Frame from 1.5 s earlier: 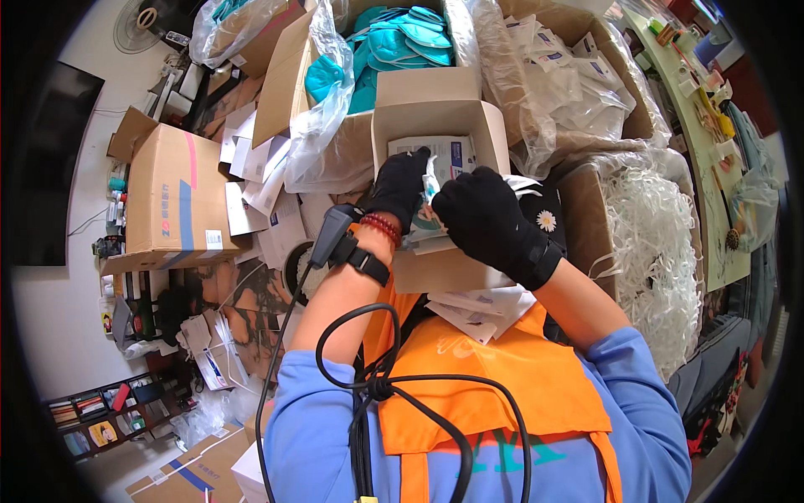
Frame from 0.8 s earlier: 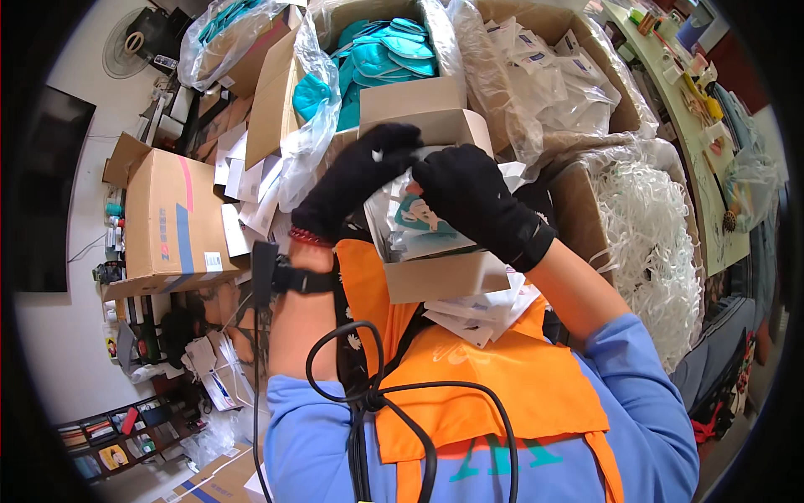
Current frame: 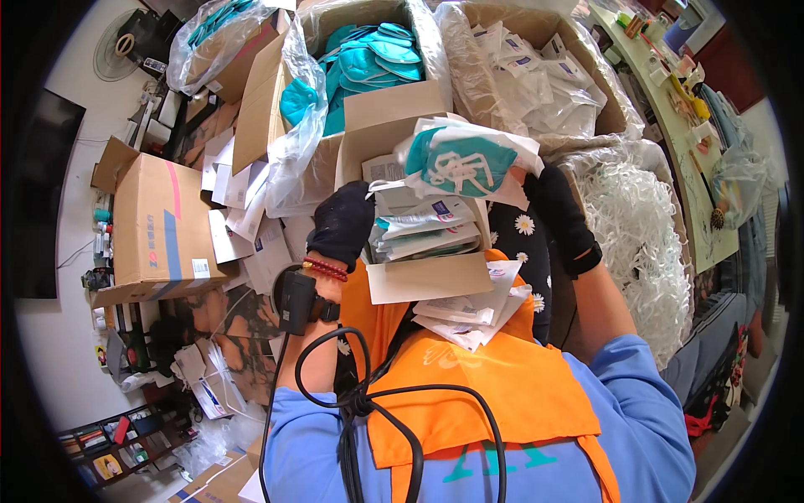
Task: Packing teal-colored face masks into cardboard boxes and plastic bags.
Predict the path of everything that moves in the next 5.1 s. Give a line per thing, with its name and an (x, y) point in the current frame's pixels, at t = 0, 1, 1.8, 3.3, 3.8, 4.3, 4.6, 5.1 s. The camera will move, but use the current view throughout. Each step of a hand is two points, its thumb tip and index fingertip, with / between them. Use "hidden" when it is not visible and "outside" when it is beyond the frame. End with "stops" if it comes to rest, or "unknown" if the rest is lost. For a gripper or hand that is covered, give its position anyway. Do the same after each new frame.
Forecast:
bunch of plastic mask packets: (467, 161) (528, 123) (569, 82) (555, 101) stops
bunch of plastic mask packets: (425, 233) (425, 233) (425, 233) (428, 219) (438, 213) (466, 179) (472, 171) (461, 182)
left hand: (373, 200)/(368, 190) (385, 180)/(379, 174) (391, 164)/(371, 145) (417, 217)/(423, 188) (426, 226)/(419, 183) (425, 219)/(430, 177) (404, 212)/(405, 204) (427, 224)/(433, 211)
right hand: (518, 171)/(515, 168) (569, 130)/(565, 121) (608, 90)/(600, 99) (456, 225)/(455, 173) (462, 212)/(467, 206) (500, 166)/(502, 159) (514, 157)/(511, 154) (503, 163)/(501, 159)

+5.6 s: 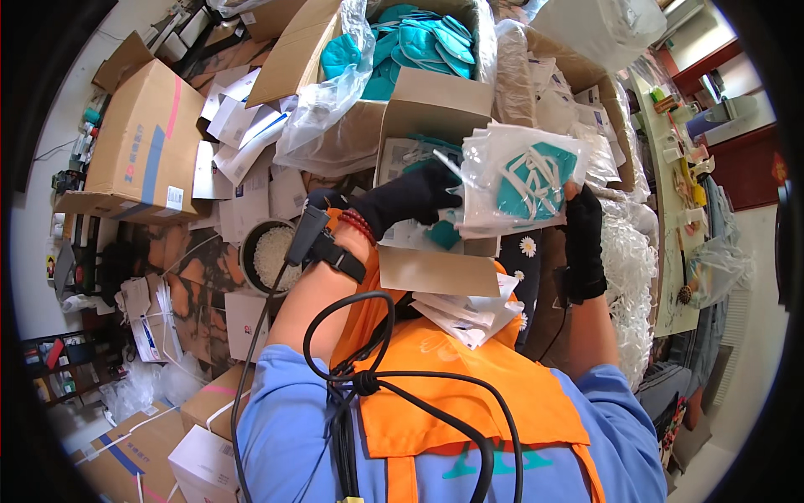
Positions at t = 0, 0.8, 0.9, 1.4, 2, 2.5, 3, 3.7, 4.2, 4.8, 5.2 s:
bunch of plastic mask packets: (521, 179) (519, 175) (525, 179) (508, 189) (493, 192) (487, 191) (482, 191) (490, 199) (537, 186) (479, 196) (476, 200)
left hand: (442, 208)/(464, 195) (439, 213)/(442, 198) (448, 205)/(456, 189) (465, 187)/(465, 176) (465, 198)/(459, 180) (442, 187)/(436, 174) (435, 180)/(434, 182) (430, 211)/(432, 192) (410, 152)/(415, 159) (405, 159)/(405, 140) (405, 161)/(408, 146)
right hand: (569, 183)/(556, 182) (565, 184)/(552, 181) (570, 187)/(559, 186) (551, 193)/(543, 192) (537, 196)/(530, 193) (527, 194)/(523, 195) (521, 196)/(521, 197) (527, 203)/(527, 197) (583, 206)/(575, 207) (534, 230)/(532, 224) (530, 235)/(532, 234)

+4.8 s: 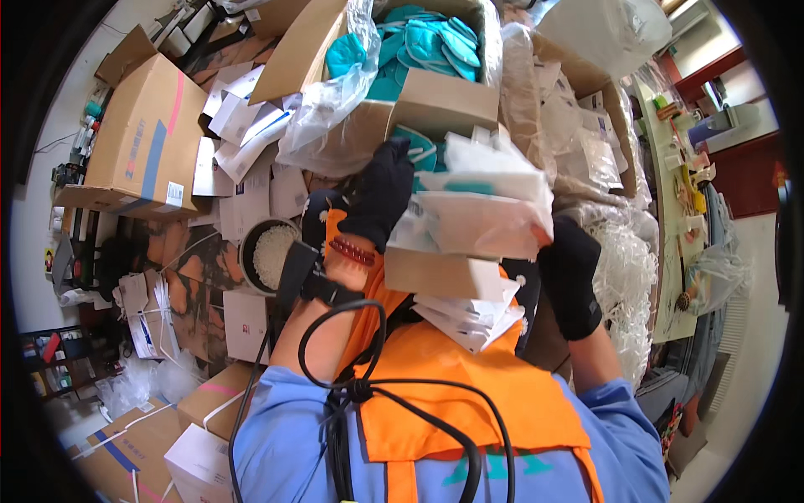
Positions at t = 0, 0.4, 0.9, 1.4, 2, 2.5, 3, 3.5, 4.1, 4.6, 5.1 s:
bunch of plastic mask packets: (481, 201) (479, 205) (534, 196) (536, 195) (576, 197) (609, 172) (557, 130) (585, 137) (585, 137) (585, 137) hidden
small bunch of plastic mask packets: (470, 316) (470, 316) (470, 316) (470, 316) (470, 316) (481, 317) (480, 300) (521, 243) (479, 180) (509, 184) (586, 147)
left hand: (406, 163)/(406, 144) (406, 166)/(409, 149) (467, 203)/(470, 194) (458, 204)/(454, 194) (422, 192)/(421, 171) (494, 306)/(497, 283) (468, 321)/(469, 308) (495, 258)/(495, 235) (392, 163)/(373, 123) (415, 190)/(410, 147) (430, 194)/(430, 174)
right hand: (536, 236)/(534, 231) (531, 242)/(533, 240) (579, 213)/(571, 208) (581, 214)/(573, 207) (610, 228)/(616, 212) (601, 214)/(603, 202) (589, 163)/(579, 165) (618, 270)/(559, 234) (520, 207)/(515, 193) (563, 209)/(559, 195) (623, 184)/(612, 191)

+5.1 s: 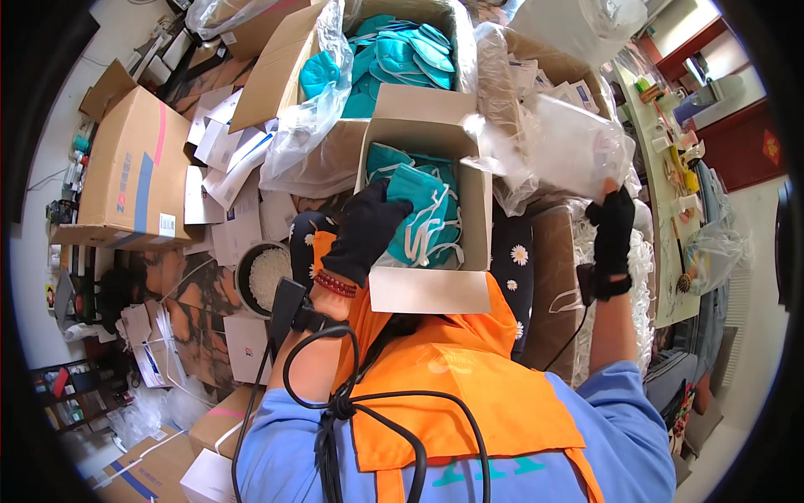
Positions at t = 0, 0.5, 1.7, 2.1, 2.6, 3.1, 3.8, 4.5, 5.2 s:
small bunch of plastic mask packets: (568, 146) (576, 127) stops
stack of teal face masks: (418, 207) (447, 252) (448, 233) (442, 237) (450, 220) (410, 336) (425, 211) (444, 207) (426, 232)
left hand: (413, 208)/(411, 188) (427, 257)/(430, 246) (414, 248)/(414, 230) (414, 231)/(415, 219) (406, 230)/(409, 209) (371, 328)/(382, 315) (388, 225)/(385, 208) (407, 224)/(407, 205) (426, 212)/(415, 178)
right hand: (611, 179)/(600, 186) (516, 141)/(508, 131) (484, 169)/(475, 149) (495, 185)/(486, 166) (479, 195)/(472, 175) (437, 182)/(415, 175) (470, 202)/(468, 186) (486, 217)/(479, 210) (452, 239)/(459, 205)

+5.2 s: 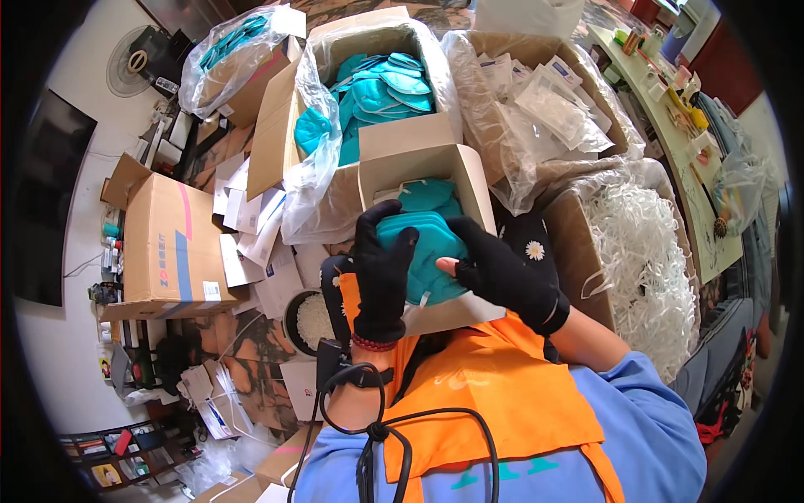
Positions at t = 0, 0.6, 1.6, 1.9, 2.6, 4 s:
stack of teal face masks: (423, 254) (483, 221) (517, 169) (530, 164) (566, 193) (647, 223)
left hand: (418, 237)/(402, 209) (439, 255)/(440, 244) (453, 264)/(469, 265) (452, 277)/(463, 275) (432, 300)/(442, 310) (310, 361)/(315, 352)
right hand: (448, 255)/(452, 221) (484, 214)/(478, 216) (520, 158)/(515, 162) (534, 149)/(526, 155) (571, 182)/(558, 162) (579, 284)/(552, 260)

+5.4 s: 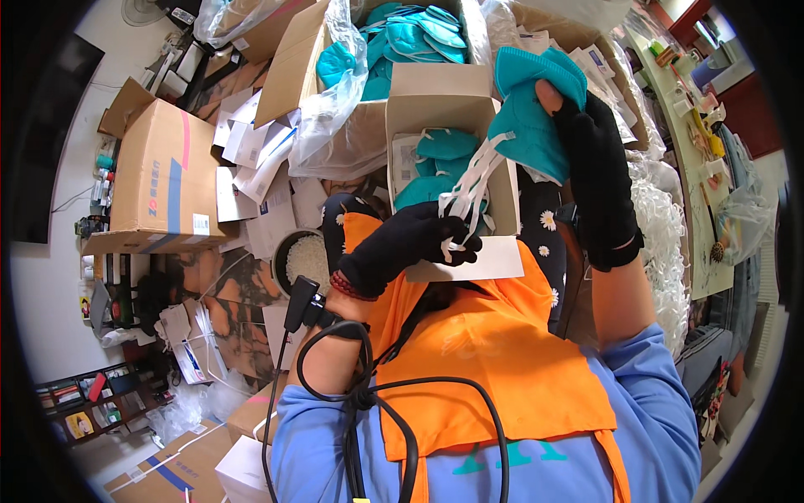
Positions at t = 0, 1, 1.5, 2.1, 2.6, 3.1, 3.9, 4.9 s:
stack of teal face masks: (536, 113) (566, 108) (561, 120) (556, 136) (591, 151) (616, 172) (533, 238) (545, 266)
left hand: (455, 217)/(468, 222) (480, 247)/(490, 236) (458, 209)/(471, 228) (446, 200)/(460, 214) (439, 224)/(444, 237) (474, 264)/(476, 254) (485, 279)/(484, 261) (472, 318)/(472, 321)
right hand: (548, 87)/(533, 93) (582, 90)/(564, 90) (580, 100)/(559, 100) (572, 117)/(556, 115) (611, 138)/(585, 125) (642, 153)/(571, 132) (571, 224)/(520, 234) (557, 277)/(517, 257)

